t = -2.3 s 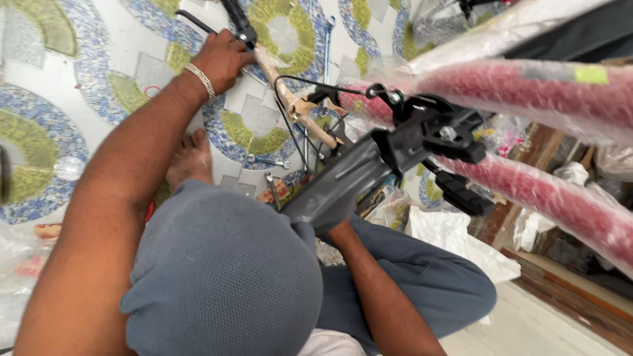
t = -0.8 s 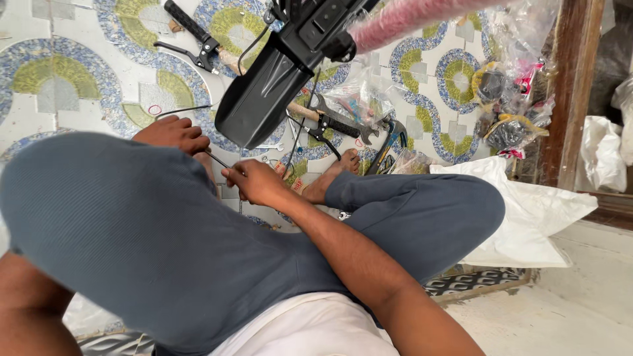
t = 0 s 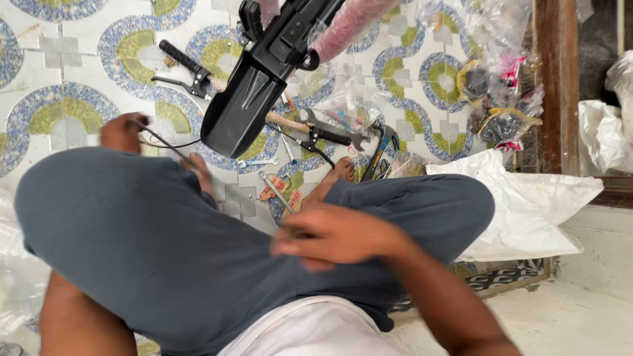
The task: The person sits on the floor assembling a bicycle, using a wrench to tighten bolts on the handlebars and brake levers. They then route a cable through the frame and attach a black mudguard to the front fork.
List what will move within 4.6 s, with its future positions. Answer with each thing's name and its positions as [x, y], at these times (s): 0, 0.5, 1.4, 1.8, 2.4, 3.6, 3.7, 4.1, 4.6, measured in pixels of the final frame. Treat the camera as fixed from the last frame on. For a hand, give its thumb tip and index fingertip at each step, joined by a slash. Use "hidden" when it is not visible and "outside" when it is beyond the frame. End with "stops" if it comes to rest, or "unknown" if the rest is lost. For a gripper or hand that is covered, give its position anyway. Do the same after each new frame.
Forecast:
black brake cable: [180, 153] [449, 37] [335, 134] hidden hidden [287, 106] [293, 108] [273, 73] [292, 79]
bicycle fork with black mudguard and handlebar: [279, 49] [279, 49] [257, 57] [274, 50] hidden outside outside outside outside
left hand: [145, 122]/[153, 122] [151, 130]/[155, 124] [370, 48]/[337, 17] [369, 69]/[351, 47] unknown
right hand: [285, 244]/[280, 238] [526, 63]/[522, 62] outside outside outside [333, 86]/[343, 86] [325, 93]/[337, 96] [310, 92]/[316, 89] [365, 88]/[362, 84]

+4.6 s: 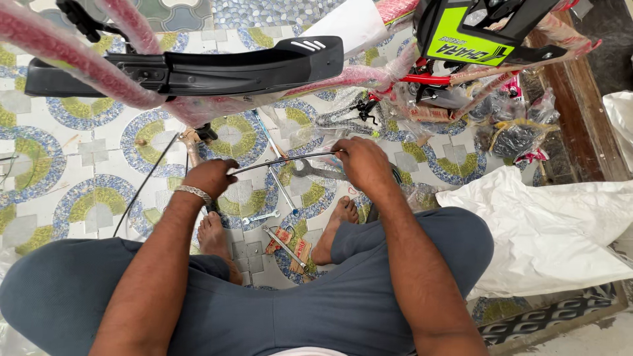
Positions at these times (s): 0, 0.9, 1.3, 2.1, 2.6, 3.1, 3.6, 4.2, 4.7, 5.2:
black brake cable: [282, 159] [289, 154] [237, 130] [233, 106] [237, 111] [246, 114] [243, 113] [249, 111] [236, 120] [237, 120]
white paper sheet: [348, 25] [348, 25] [348, 25] [348, 25] [348, 25] [386, 61] [438, 97] [339, 9] stops
left hand: [238, 177]/[238, 166] [284, 174]/[285, 173] [242, 137]/[239, 123] [244, 111]/[237, 101] [245, 117]/[244, 111] [250, 109]/[246, 115] [251, 112]/[248, 109] [256, 114]/[250, 108] [248, 127]/[223, 118] [247, 125]/[231, 117]
right hand: [337, 154]/[335, 150] [303, 134]/[302, 129] [269, 120]/[292, 95] [262, 104]/[273, 90] [297, 94]/[297, 96] [420, 64]/[427, 57] [428, 119]/[409, 114] [258, 117]/[285, 91] [269, 102]/[274, 103] [268, 118]/[276, 113]

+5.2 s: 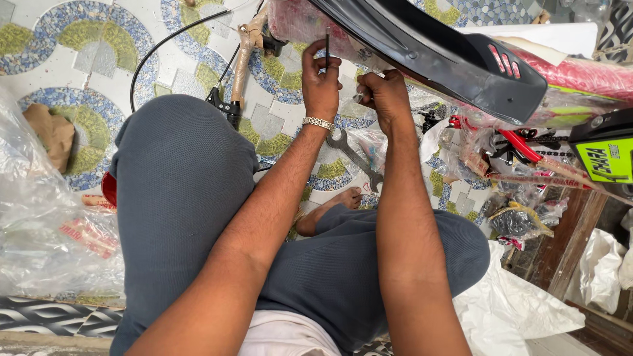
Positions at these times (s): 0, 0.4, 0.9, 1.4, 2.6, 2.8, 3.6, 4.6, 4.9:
black brake cable: [327, 53] [320, 57] [332, 67] [344, 76] [335, 82] [348, 83] [354, 149] [323, 71] [328, 80]
left hand: [334, 66]/[323, 44] [333, 72]/[332, 50] [343, 82]/[334, 50] [351, 85]/[352, 74] [339, 84]/[341, 93] [355, 85]/[353, 85] [339, 76]/[339, 83] [333, 65]/[313, 48] [334, 78]/[323, 56]
right hand: [362, 77]/[368, 76] [363, 81]/[364, 85] [360, 81]/[359, 80] [362, 85]/[360, 88] [365, 93]/[370, 94] [367, 93]/[370, 94] [366, 96]/[367, 98] [363, 95]/[403, 83] [364, 90]/[370, 96]

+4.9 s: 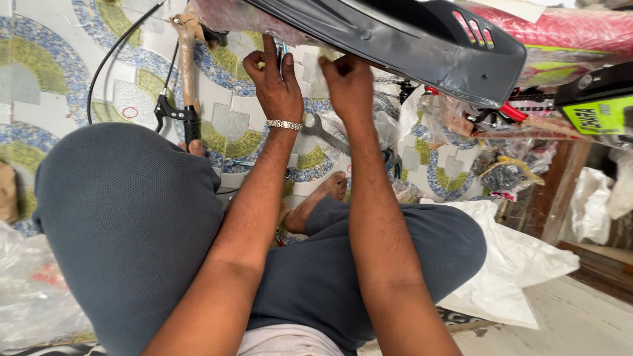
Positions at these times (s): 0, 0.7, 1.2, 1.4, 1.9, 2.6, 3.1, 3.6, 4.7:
black brake cable: [280, 59] [282, 153] [282, 156] [280, 155] [284, 155] [283, 159] [287, 163] [302, 163] [292, 155]
left hand: [287, 56]/[267, 33] [298, 44]/[295, 35] [293, 42]/[285, 41] [286, 45]/[276, 32] [273, 42]/[256, 21] [269, 36]/[246, 13] [280, 46]/[255, 20] [277, 60]/[272, 35] [293, 57]/[271, 25]
right hand: [320, 62]/[330, 67] [323, 64]/[329, 71] [317, 66]/[320, 70] [315, 66]/[312, 70] [305, 59]/[305, 62] [368, 69]/[369, 67] [326, 69]/[340, 42] [317, 47]/[320, 51] [321, 58]/[322, 65]

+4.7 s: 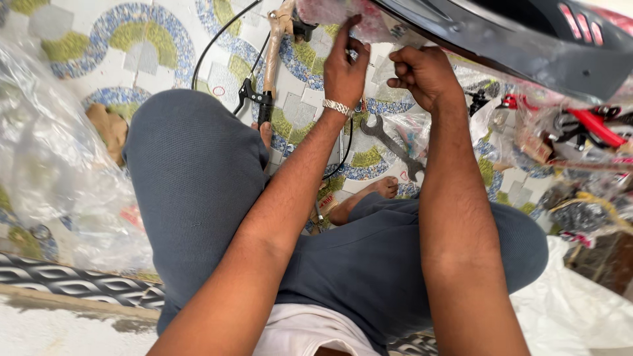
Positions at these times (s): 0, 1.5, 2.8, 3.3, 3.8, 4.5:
black brake cable: [349, 143] [364, 74] [362, 58] [358, 59] [354, 60] [357, 55]
left hand: [368, 50]/[354, 17] [380, 76]/[360, 49] [355, 68]/[355, 49] [356, 70]/[353, 53] [371, 73]/[351, 44] [354, 70]/[350, 42]
right hand: [396, 53]/[396, 60] [398, 59]/[417, 67] [387, 64]/[390, 70] [399, 39]/[409, 49] [383, 44]/[390, 54] [369, 48]/[377, 59]

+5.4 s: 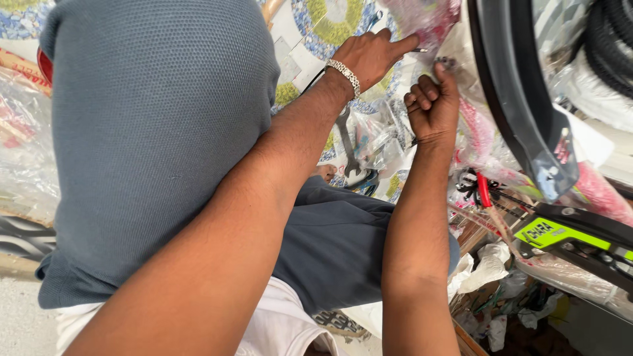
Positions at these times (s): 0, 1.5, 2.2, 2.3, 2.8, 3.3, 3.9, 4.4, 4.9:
black brake cable: [415, 50] [407, 47] [396, 63] [398, 60] [407, 43] [410, 30] [417, 27] [411, 34] hidden
left hand: [394, 54]/[413, 39] [394, 60]/[419, 30] [386, 86]/[403, 43] [384, 86]/[402, 44] [388, 71]/[404, 31] [396, 36]/[409, 27] [392, 44]/[405, 24] [394, 44]/[392, 34] [390, 33]/[388, 34]
right hand: [442, 65]/[439, 79] [433, 63]/[429, 78] [447, 70]/[446, 76] [445, 69]/[445, 76] [444, 43]/[432, 61] [438, 47]/[424, 57] [435, 53]/[421, 69] [432, 53]/[421, 68] [423, 66]/[422, 79]

